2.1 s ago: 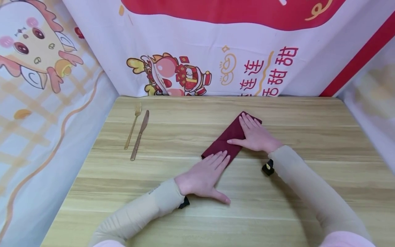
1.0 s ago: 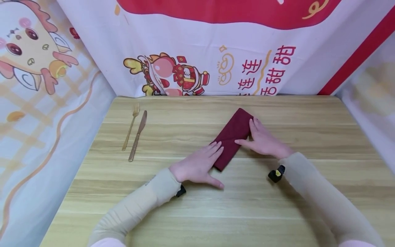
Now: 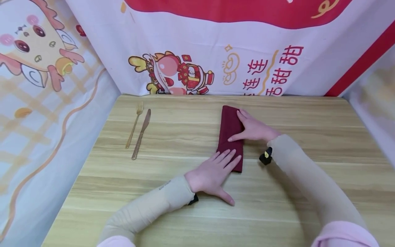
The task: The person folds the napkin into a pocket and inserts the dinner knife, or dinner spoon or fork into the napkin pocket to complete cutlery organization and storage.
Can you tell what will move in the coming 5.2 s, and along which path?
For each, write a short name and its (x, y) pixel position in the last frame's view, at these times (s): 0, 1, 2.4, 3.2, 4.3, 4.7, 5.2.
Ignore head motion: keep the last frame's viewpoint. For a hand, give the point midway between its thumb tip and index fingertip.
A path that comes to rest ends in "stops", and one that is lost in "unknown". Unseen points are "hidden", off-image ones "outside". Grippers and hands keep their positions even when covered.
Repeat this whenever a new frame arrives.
left hand: (234, 178) (229, 173) (179, 134) (142, 119) (129, 131) (130, 133) (130, 134)
right hand: (230, 125) (234, 127) (223, 148) (212, 165) unknown

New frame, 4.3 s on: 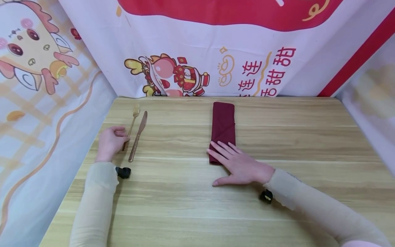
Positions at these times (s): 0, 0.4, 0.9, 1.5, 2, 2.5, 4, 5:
gold fork: (131, 126) (132, 127) (133, 126) (137, 117) (154, 117) (177, 119) (233, 122) (251, 110)
left hand: (125, 133) (126, 136) (126, 137) (130, 129) (147, 128) (167, 131) (218, 138) (231, 163)

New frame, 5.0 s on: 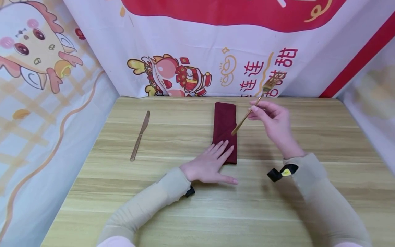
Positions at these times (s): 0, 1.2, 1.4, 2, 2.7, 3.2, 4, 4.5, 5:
gold fork: (252, 110) (227, 102) (226, 107) (222, 113) (221, 120) (220, 128) (220, 131) stops
right hand: (248, 105) (223, 101) (222, 105) (219, 111) (218, 118) (217, 125) (216, 125) (216, 127) (218, 122)

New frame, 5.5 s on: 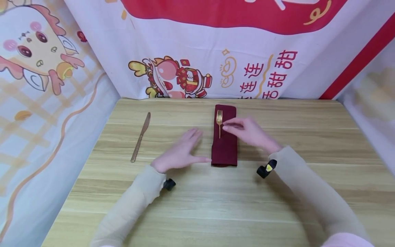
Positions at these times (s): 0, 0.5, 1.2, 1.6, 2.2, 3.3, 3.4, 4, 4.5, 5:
copper dinner knife: (141, 137) (141, 137) (141, 137) (141, 137) (145, 136) (152, 129) (154, 127) (175, 123) (196, 119) (209, 112)
left hand: (203, 144) (165, 128) (141, 130) (137, 139) (137, 145) (144, 141) (147, 140) (167, 137) (185, 133) (198, 128)
right hand: (220, 126) (211, 153) unknown

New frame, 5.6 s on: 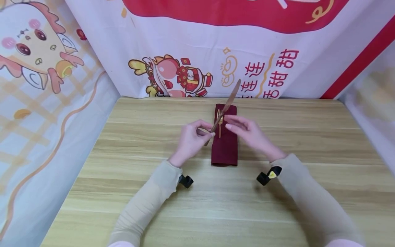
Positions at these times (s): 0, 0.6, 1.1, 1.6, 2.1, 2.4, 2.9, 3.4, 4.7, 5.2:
copper dinner knife: (223, 114) (232, 118) (242, 115) (262, 105) (256, 104) (253, 98) (245, 93) (237, 101) (230, 123) (230, 127)
left hand: (211, 131) (219, 136) (225, 141) (234, 154) (234, 160) (234, 162) stops
right hand: (223, 121) (230, 115) (241, 112) (260, 104) (254, 102) (250, 96) (243, 90) (235, 98) (228, 116) (228, 121)

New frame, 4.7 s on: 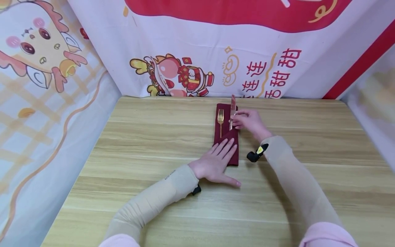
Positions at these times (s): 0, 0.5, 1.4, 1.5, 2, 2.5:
copper dinner knife: (231, 122) (231, 126) (229, 128) stops

